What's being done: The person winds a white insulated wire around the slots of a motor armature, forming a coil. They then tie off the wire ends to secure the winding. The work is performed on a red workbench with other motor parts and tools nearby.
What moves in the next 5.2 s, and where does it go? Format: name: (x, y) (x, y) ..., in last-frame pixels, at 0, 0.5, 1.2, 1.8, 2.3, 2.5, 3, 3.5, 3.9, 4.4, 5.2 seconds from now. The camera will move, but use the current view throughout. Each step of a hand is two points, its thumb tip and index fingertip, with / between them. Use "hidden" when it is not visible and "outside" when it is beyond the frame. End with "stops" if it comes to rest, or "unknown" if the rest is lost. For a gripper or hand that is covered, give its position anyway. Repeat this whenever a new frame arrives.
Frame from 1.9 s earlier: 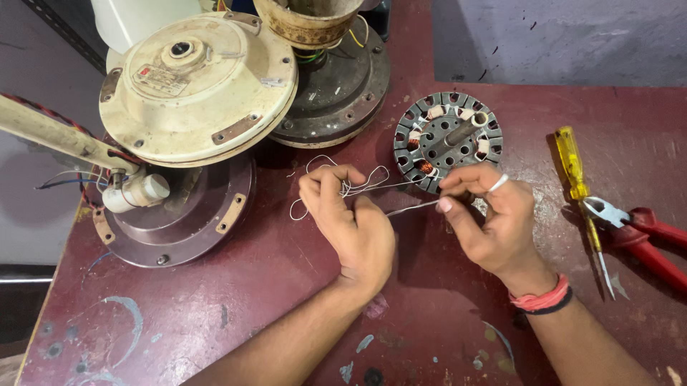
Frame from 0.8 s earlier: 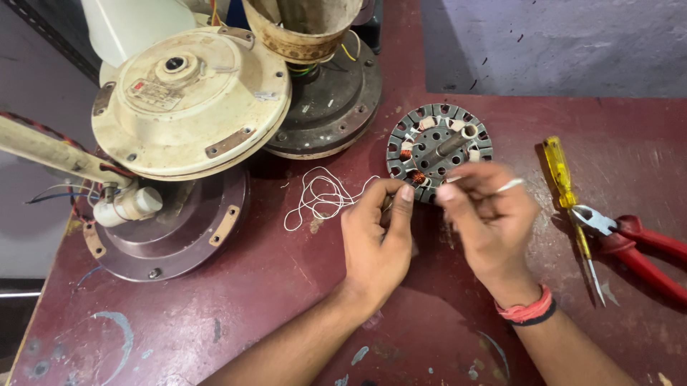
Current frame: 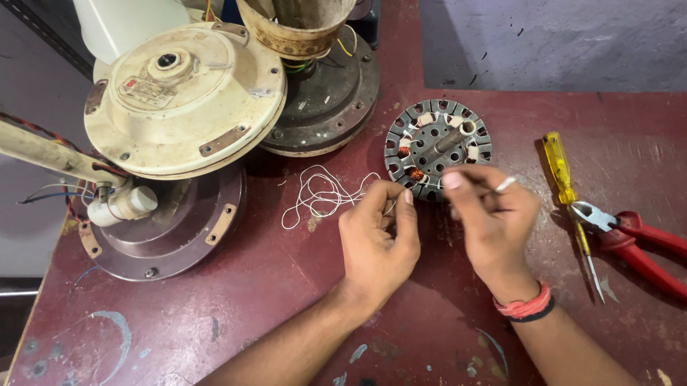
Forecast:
left hand: (408, 192)/(406, 204) (401, 204)/(393, 217) (390, 198)/(384, 217) (399, 200)/(387, 216) (401, 201)/(396, 213) (403, 197)/(396, 210) (409, 194)/(410, 191) (405, 194)/(405, 188) (406, 192)/(406, 189) (402, 195)/(402, 180) (424, 220)/(430, 206)
right hand: (451, 179)/(450, 171) (490, 165)/(491, 171) (479, 172)/(479, 176) (475, 171)/(475, 178) (465, 171)/(466, 173) (442, 180)/(449, 164) (434, 175)/(442, 158) (428, 181)/(429, 143) (432, 175)/(439, 175) (454, 174)/(458, 176) (491, 168)/(494, 175)

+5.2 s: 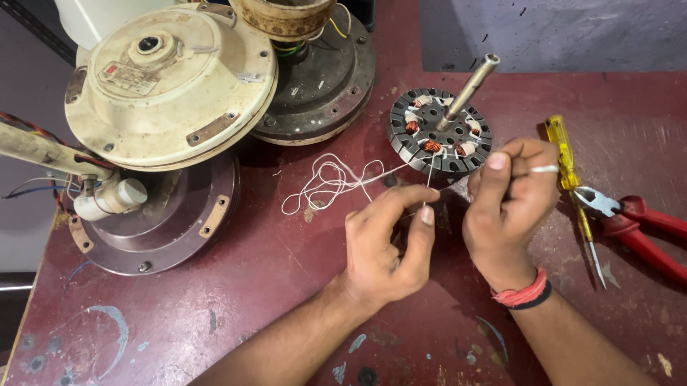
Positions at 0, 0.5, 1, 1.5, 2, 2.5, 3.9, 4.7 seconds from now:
thin white winding thread: (338, 186) (331, 187) (336, 187) (333, 187) (332, 187) (327, 187) (352, 183) (430, 206)
left hand: (423, 208)/(429, 193) (421, 207)/(430, 202) (414, 209)/(428, 200) (419, 181)/(422, 173) (402, 172)/(404, 164) (400, 171)/(403, 161) (435, 202)/(424, 172) (387, 183)/(388, 178)
right hand: (492, 153)/(495, 161) (432, 182)/(431, 167) (429, 186)/(427, 182) (443, 185)/(438, 185) (450, 188)/(461, 180) (431, 178)/(426, 161) (470, 374)/(453, 365) (424, 234)/(424, 258)

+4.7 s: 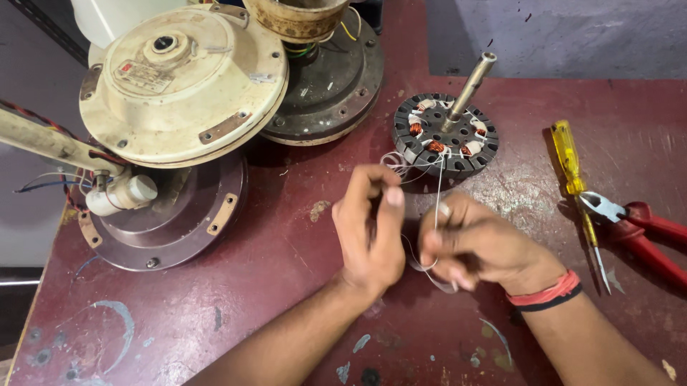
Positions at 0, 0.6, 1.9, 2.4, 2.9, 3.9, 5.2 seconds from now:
thin white winding thread: (435, 209) (404, 182) (422, 186) (427, 236) (423, 213) (394, 206) (455, 211)
left hand: (393, 185)/(394, 180) (389, 197)/(382, 182) (408, 232)/(419, 233) (436, 208)/(443, 198) (405, 233)/(409, 230) (443, 282)/(439, 272) (421, 230)/(435, 222)
right hand: (428, 236)/(427, 260) (482, 242)/(412, 288) (448, 167)/(436, 197) (408, 372)/(422, 384) (440, 190)/(438, 218) (419, 223)/(422, 252) (532, 199)/(544, 198)

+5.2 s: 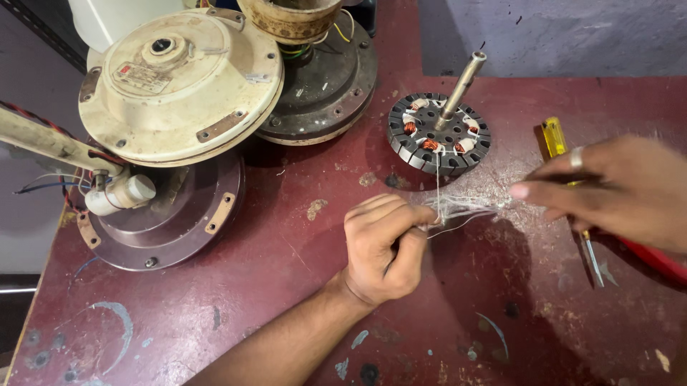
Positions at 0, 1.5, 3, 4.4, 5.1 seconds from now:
thin white winding thread: (451, 208) (431, 202) (423, 225) (436, 214) (436, 217)
left hand: (417, 227)/(431, 219) (420, 177)/(402, 190) (396, 192)/(407, 184) (417, 199)/(407, 206) (421, 198)/(410, 203)
right hand: (526, 196)/(538, 195) (412, 274)/(414, 267) (422, 177)/(432, 167) (440, 176)/(438, 160) (442, 177)/(439, 161)

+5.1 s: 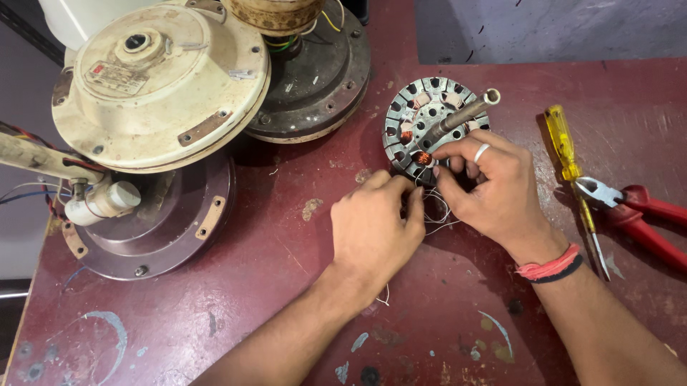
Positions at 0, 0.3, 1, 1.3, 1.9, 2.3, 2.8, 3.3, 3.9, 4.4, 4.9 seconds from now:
thin white winding thread: (436, 211) (431, 209) (426, 203) (423, 203) (430, 207) (427, 204) (427, 200) (421, 194) (391, 197) (389, 191) (394, 191)
left hand: (420, 193)/(409, 198) (418, 191)/(411, 192) (395, 193)/(391, 159) (387, 188)/(393, 171) (408, 200)/(428, 207) (410, 182)/(426, 183) (419, 198)/(436, 204) (421, 208)/(428, 203) (431, 212)/(412, 185) (427, 202)/(421, 195) (429, 198)/(423, 202)
right hand: (441, 170)/(439, 154) (443, 172)/(438, 154) (439, 170)/(437, 155) (445, 174)/(439, 157) (448, 172)/(440, 154) (436, 171)/(439, 154) (429, 179)/(437, 159) (438, 174)/(438, 159) stops

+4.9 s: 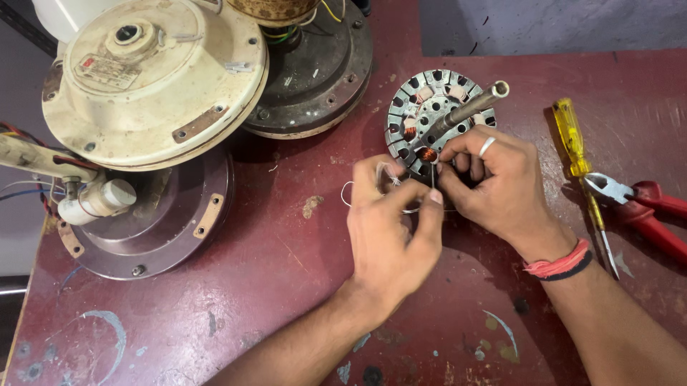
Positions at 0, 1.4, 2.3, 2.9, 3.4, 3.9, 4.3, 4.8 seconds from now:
thin white winding thread: (397, 188) (380, 186) (413, 200) (412, 193) (410, 177) (442, 181) (491, 188) (551, 246)
left hand: (433, 194)/(426, 199) (428, 183)/(427, 206) (398, 190)/(398, 191) (401, 166)/(404, 177) (396, 124)/(410, 123) (405, 170)/(411, 157) (380, 240)/(371, 236) (394, 335)/(384, 319)
right hand: (443, 169)/(448, 157) (440, 171)/(440, 152) (434, 197)/(431, 188) (428, 203)/(429, 200) (426, 189)/(427, 185) (530, 147)/(536, 151) outside outside

